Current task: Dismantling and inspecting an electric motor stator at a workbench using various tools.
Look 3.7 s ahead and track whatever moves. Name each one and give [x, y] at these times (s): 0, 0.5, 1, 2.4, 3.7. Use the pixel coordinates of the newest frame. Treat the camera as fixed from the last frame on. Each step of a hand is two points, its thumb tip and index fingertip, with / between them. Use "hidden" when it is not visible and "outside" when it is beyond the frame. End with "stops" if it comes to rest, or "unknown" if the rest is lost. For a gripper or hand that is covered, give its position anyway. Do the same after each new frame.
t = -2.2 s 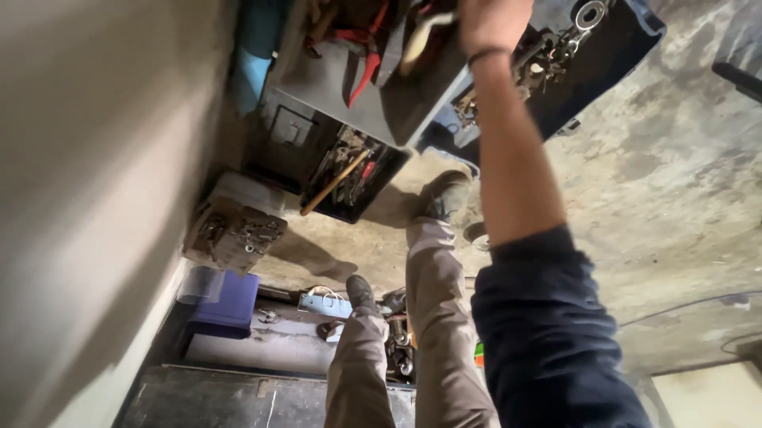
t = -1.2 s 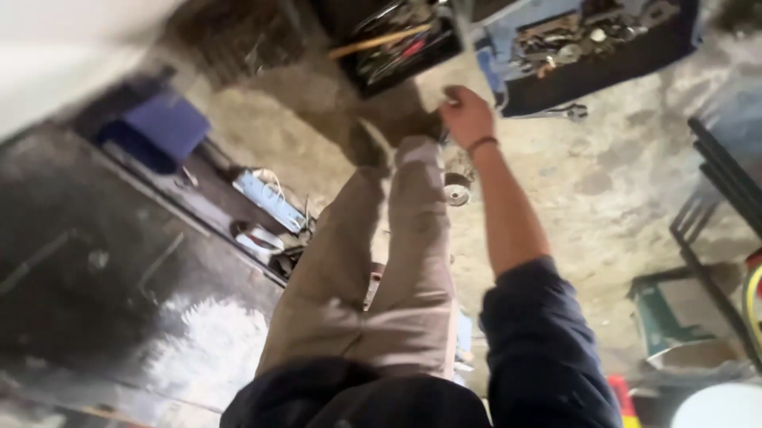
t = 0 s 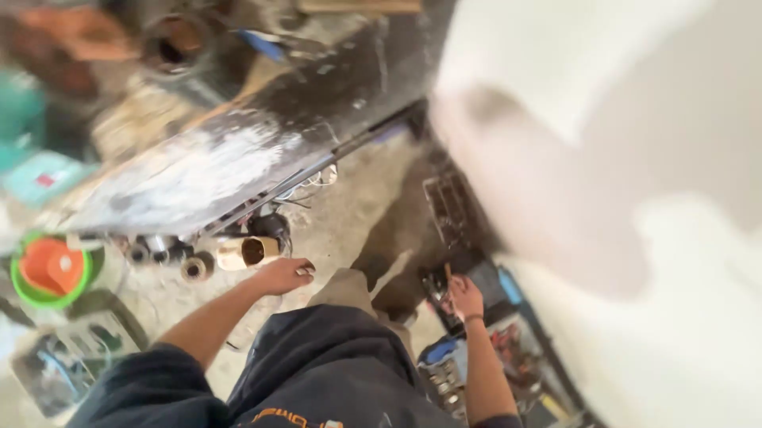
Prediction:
motor rotor with metal end housing: hidden outside outside outside [280, 69]
left hand: [311, 276]/[312, 267] [277, 293]/[277, 288] [206, 162]/[212, 154] [195, 31]/[182, 19] [247, 332]/[241, 329]
right hand: [452, 282]/[453, 279] [457, 312]/[457, 311] [357, 160]/[364, 150] outside [235, 61]/[237, 66]

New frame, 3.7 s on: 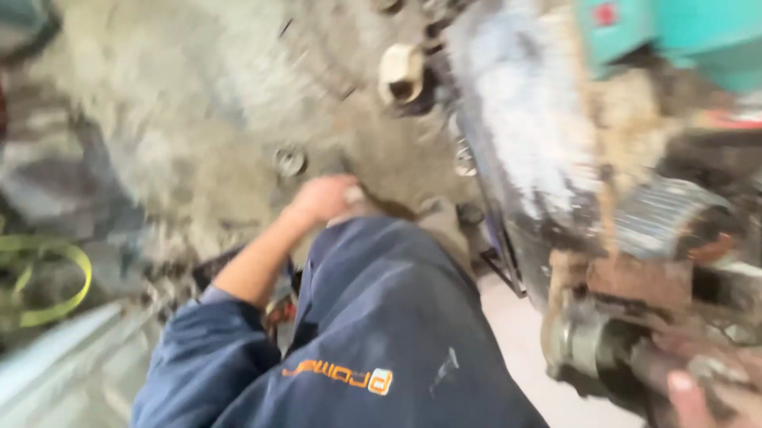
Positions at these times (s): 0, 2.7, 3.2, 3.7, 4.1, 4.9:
motor rotor with metal end housing: [631, 357] [353, 42] [355, 43] [340, 46] [343, 25] [343, 25]
cut-open cream plastic jug: [402, 74] [402, 74] [402, 74] [402, 74] [402, 68] [391, 32]
right hand: [662, 361]/[652, 338] [332, 31]/[330, 20] [333, 32]/[337, 19] [322, 31]/[331, 14] [396, 58]/[409, 45] [382, 6]/[396, 15]

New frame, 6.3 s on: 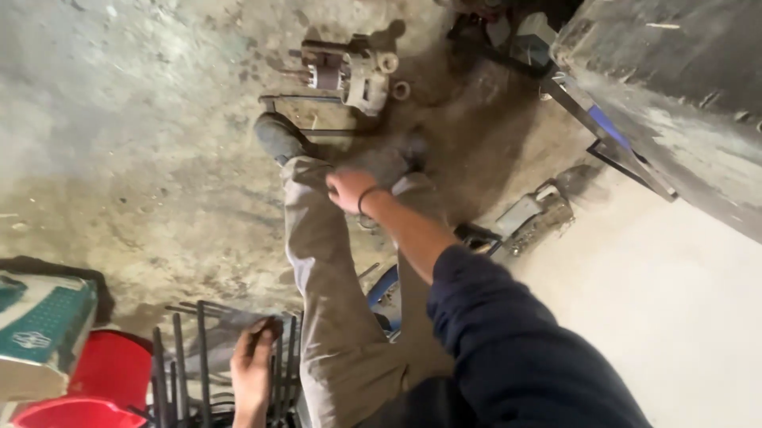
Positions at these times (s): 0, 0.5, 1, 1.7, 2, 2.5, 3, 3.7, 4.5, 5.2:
metal-frame hacksaw: [312, 115] [312, 115] [312, 115] [331, 113] [329, 140] [290, 189] [192, 49] outside [313, 215] [363, 313]
left hand: [267, 337]/[270, 324] [429, 263]/[427, 254] [392, 262]/[396, 257] [378, 257]/[382, 252] [378, 248]/[381, 242] [307, 295]/[308, 285] [218, 326]/[218, 316] [220, 311]/[225, 298] outside [362, 357]/[358, 343]
right hand: [327, 194]/[331, 187] [417, 189]/[417, 180] [397, 126]/[392, 120] [385, 149]/[386, 147] [372, 197]/[370, 189] [331, 187]/[339, 182] [223, 47]/[230, 55] outside [306, 260]/[305, 257] [388, 344]/[373, 339]

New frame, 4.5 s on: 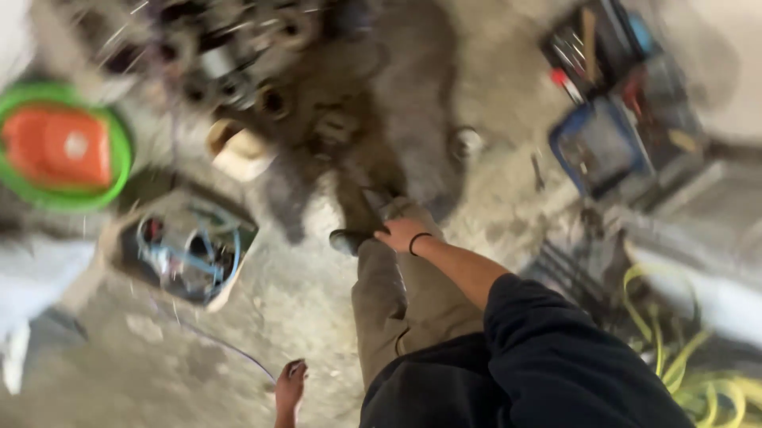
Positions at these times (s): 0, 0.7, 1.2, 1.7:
metal-frame hacksaw: [376, 208] [572, 193] [640, 169] [590, 92]
left hand: [304, 358]/[302, 354] [484, 234]/[479, 229] [538, 126]/[527, 126] outside
right hand: [376, 231]/[388, 229] [553, 199]/[547, 209] [613, 159]/[598, 178] [577, 79]/[564, 103]

